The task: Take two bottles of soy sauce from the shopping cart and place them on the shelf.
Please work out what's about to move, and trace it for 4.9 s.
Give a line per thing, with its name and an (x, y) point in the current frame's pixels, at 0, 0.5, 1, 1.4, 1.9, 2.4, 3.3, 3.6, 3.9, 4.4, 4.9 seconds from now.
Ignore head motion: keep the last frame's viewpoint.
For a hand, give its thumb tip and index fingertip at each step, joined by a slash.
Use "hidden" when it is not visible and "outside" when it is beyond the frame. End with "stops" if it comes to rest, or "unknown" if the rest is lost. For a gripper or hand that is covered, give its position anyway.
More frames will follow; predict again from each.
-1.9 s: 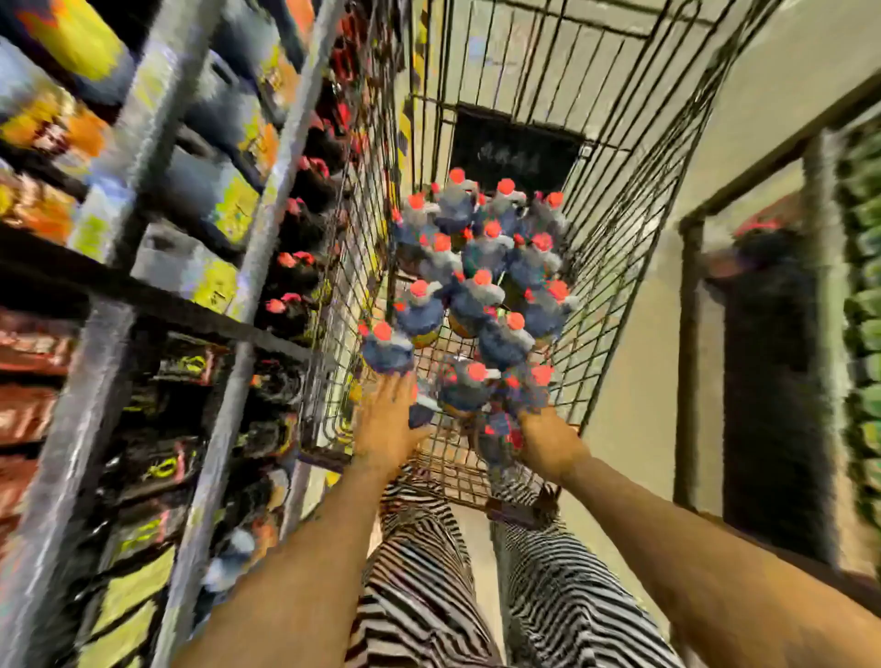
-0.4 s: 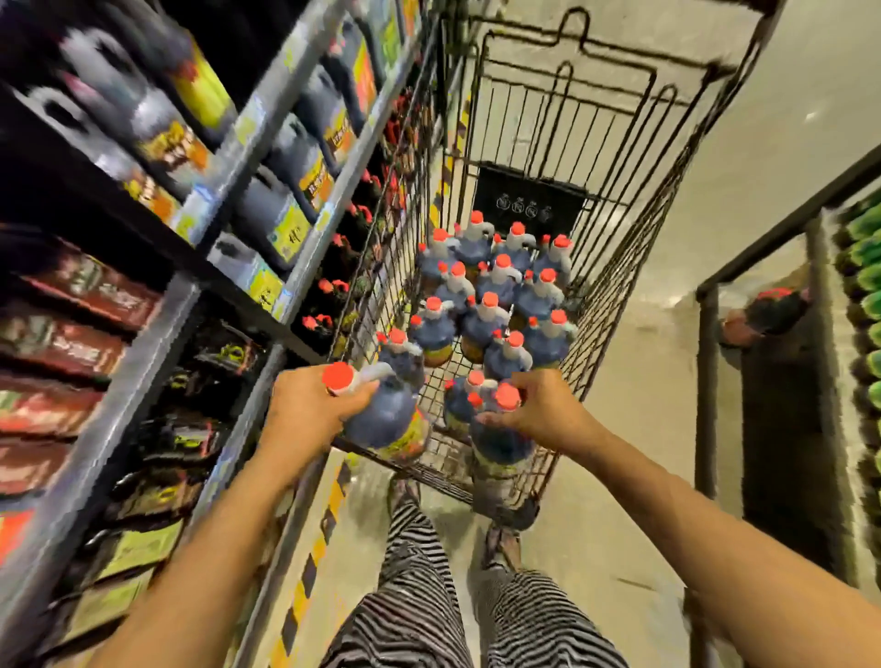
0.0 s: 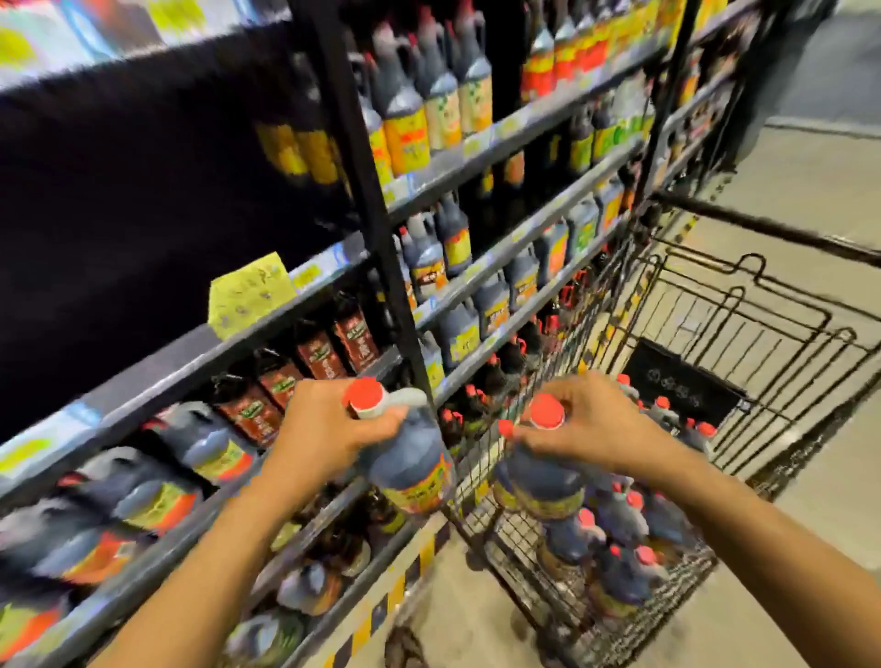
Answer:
red-capped soy sauce jug: (405, 455) (24, 338) outside outside outside (60, 291) (148, 213) stops
red-capped soy sauce jug: (541, 471) (88, 277) outside (1, 290) (18, 284) (90, 255) (199, 190) (198, 182) (197, 190) stops
left hand: (397, 405)/(358, 425) outside outside outside (46, 320)/outside (110, 293)/(43, 298) (176, 239)/(109, 236) (168, 231)/(119, 228) (186, 254)/(154, 266) (184, 284)/(161, 290) (363, 412)/(336, 373)
right hand: (503, 424)/(541, 428) (162, 201)/(202, 215) (17, 231)/(43, 239) (34, 227)/(64, 229) (45, 302)/(107, 251) (121, 278)/(163, 242) (216, 222)/(238, 204) (213, 216)/(236, 207) (240, 244)/(255, 236) (235, 266)/(265, 252) (383, 414)/(417, 398)

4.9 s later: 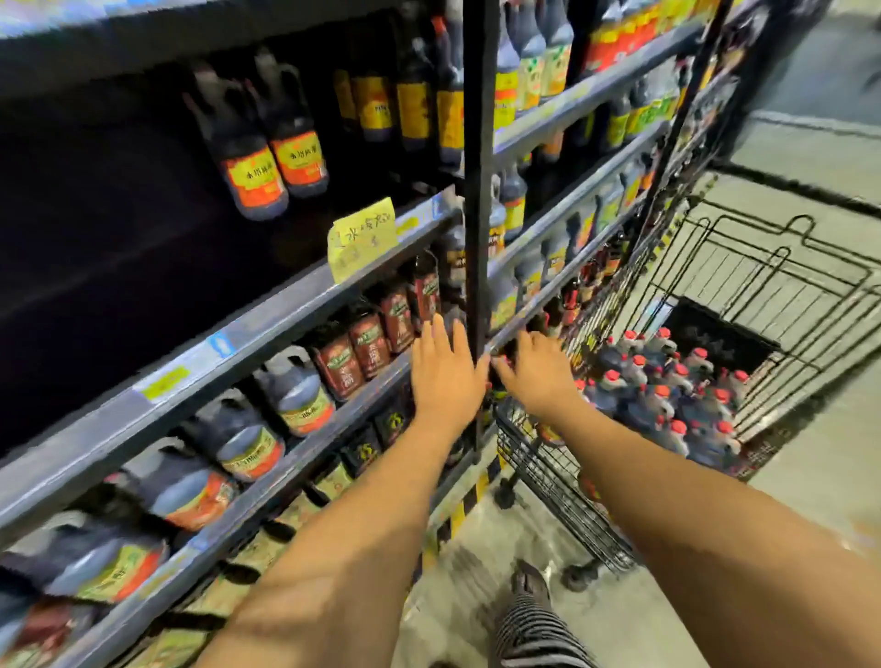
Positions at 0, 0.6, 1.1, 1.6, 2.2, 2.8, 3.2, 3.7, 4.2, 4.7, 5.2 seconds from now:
red-capped soy sauce jug: hidden (623, 452) (633, 449) (624, 451) (597, 402) (457, 339) (220, 305) (107, 257) (144, 261) (155, 258) (179, 253)
red-capped soy sauce jug: hidden (676, 473) (669, 466) (658, 466) (652, 426) (550, 320) (378, 272) (222, 191) (230, 210) (228, 217) (261, 197)
left hand: (486, 349)/(451, 315) (597, 456)/(575, 420) (646, 466)/(626, 436) (645, 449)/(626, 451) (614, 389)/(593, 398) (475, 293)/(425, 317) (241, 208)/(160, 236) (100, 181)/(69, 212) (131, 193)/(95, 212) (131, 210)/(95, 216) (214, 258)/(129, 248)
right hand: (496, 355)/(521, 342) (617, 484)/(648, 478) (676, 476)/(692, 469) (671, 482)/(673, 483) (630, 436)/(656, 430) (512, 297)/(550, 302) (324, 185)/(390, 189) (166, 97)/(245, 134) (178, 168)/(215, 170) (196, 224)/(238, 180) (240, 219)/(277, 183)

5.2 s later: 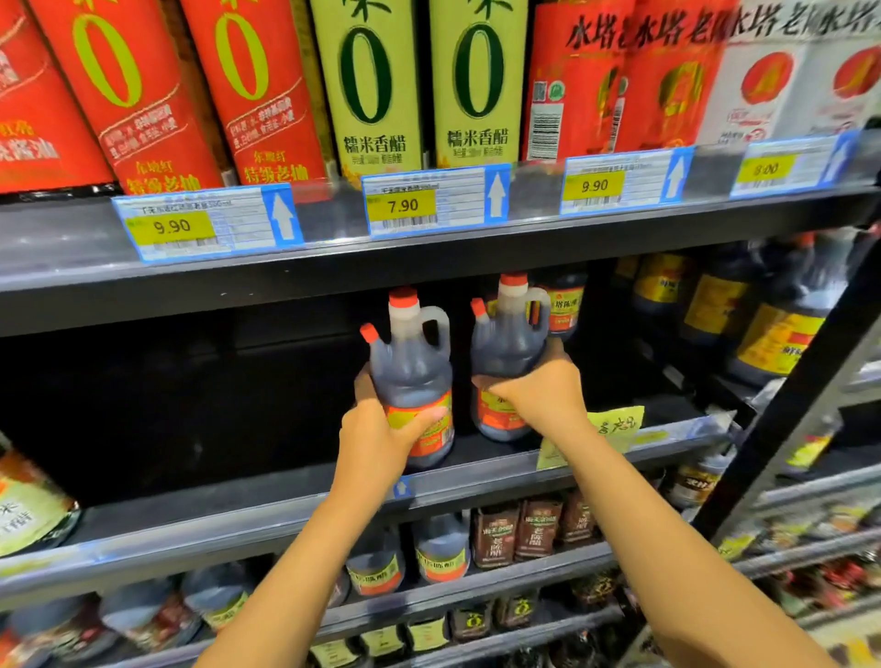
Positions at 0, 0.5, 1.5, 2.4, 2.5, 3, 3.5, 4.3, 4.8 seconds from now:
red-capped soy sauce jug: (412, 386) (504, 336) (514, 311) (522, 310) stops
red-capped soy sauce jug: (505, 364) (569, 333) (571, 308) stops
left hand: (436, 407)/(379, 366) (531, 349)/(475, 319) (538, 333)/(493, 321) (646, 483)/(609, 417) (680, 552)/(644, 472) outside outside outside outside
right hand: (476, 377)/(525, 347) (541, 354)/(588, 334) (543, 338)/(577, 331) (659, 496)/(735, 489) (673, 568)/(759, 561) outside outside outside outside

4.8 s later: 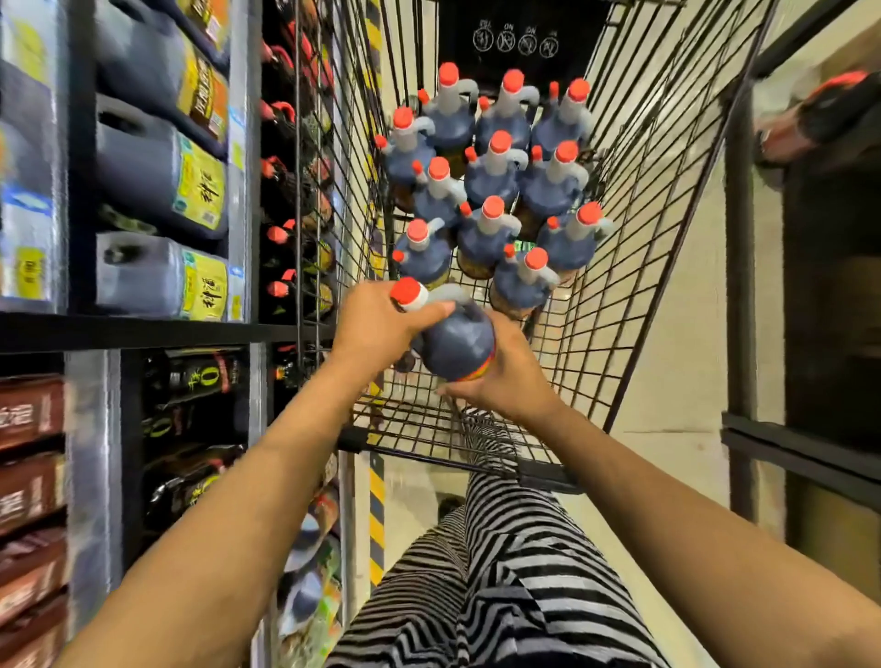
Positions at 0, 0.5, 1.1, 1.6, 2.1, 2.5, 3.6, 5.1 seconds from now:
red-capped soy sauce jug: (452, 335) (494, 330) (504, 328) (509, 331) (441, 496) outside hidden hidden
red-capped soy sauce jug: (421, 253) (421, 253) (422, 261) (410, 267) (109, 625) hidden hidden hidden
left hand: (448, 306)/(411, 325) (454, 246)/(402, 236) (449, 280)/(414, 270) (443, 279)/(398, 265) (229, 635)/(142, 558) unknown
right hand: (433, 389)/(457, 313) (476, 359)/(499, 323) (482, 349)/(509, 322) (488, 353)/(509, 325) (407, 482)/(431, 449) outside unknown

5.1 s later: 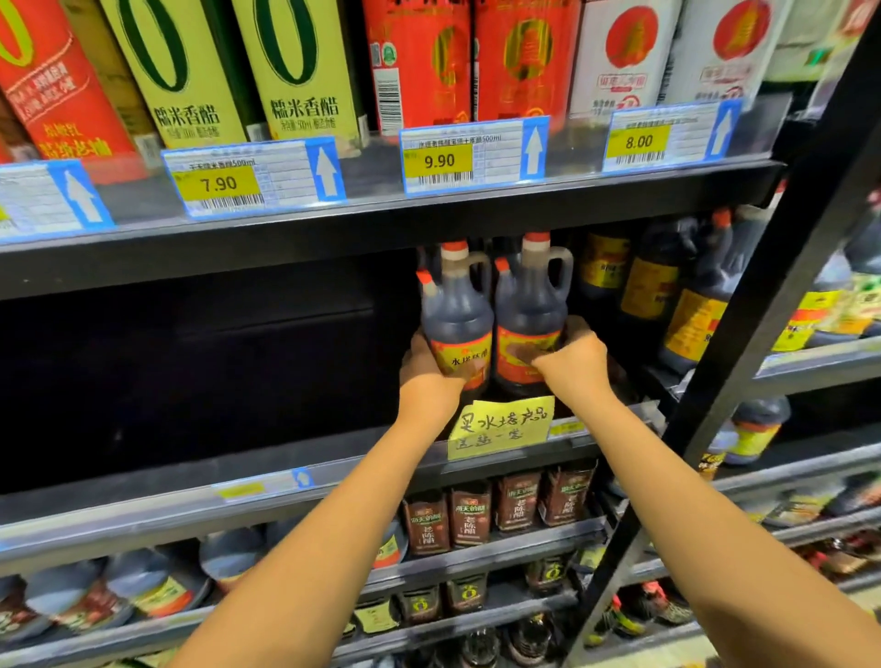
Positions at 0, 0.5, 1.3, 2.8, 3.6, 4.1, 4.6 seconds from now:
left hand: (478, 361)/(432, 337) (482, 350)/(434, 333) (543, 521)/(519, 437) outside outside outside (263, 655)/(309, 575)
right hand: (525, 354)/(548, 331) (514, 341)/(540, 317) (567, 517)/(614, 506) outside outside outside outside

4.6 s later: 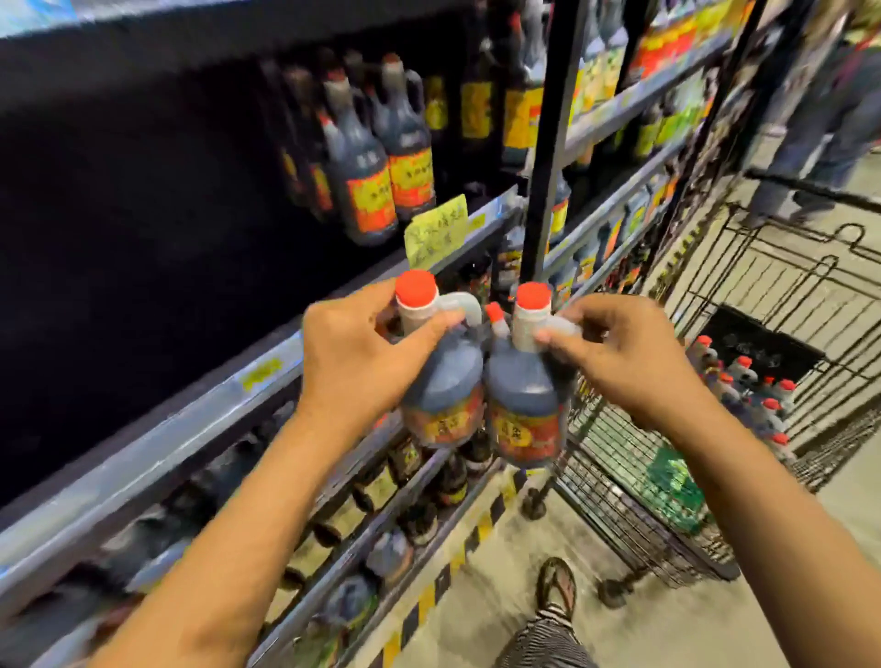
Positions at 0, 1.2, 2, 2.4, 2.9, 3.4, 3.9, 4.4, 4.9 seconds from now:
red-capped soy sauce jug: (439, 372) (130, 309) (140, 299) (154, 290) (194, 218) (207, 190) stops
red-capped soy sauce jug: (524, 386) (234, 237) (230, 249) (238, 242) (263, 184) (265, 164) stops
left hand: (449, 306)/(426, 289) (120, 218)/(102, 244) (198, 326)/(101, 294) (205, 311)/(148, 318) (232, 242)/(174, 255) (239, 210)/(197, 225) (229, 230)/(206, 244) (328, 268)/(280, 242) (553, 310)/(522, 262)
right hand: (531, 329)/(553, 341) (224, 134)/(223, 139) (237, 185)/(243, 174) (221, 274)/(274, 219) (261, 236)/(305, 222) (275, 204)/(300, 204) (279, 231)/(291, 221) (345, 271)/(356, 247) (561, 325)/(583, 307)

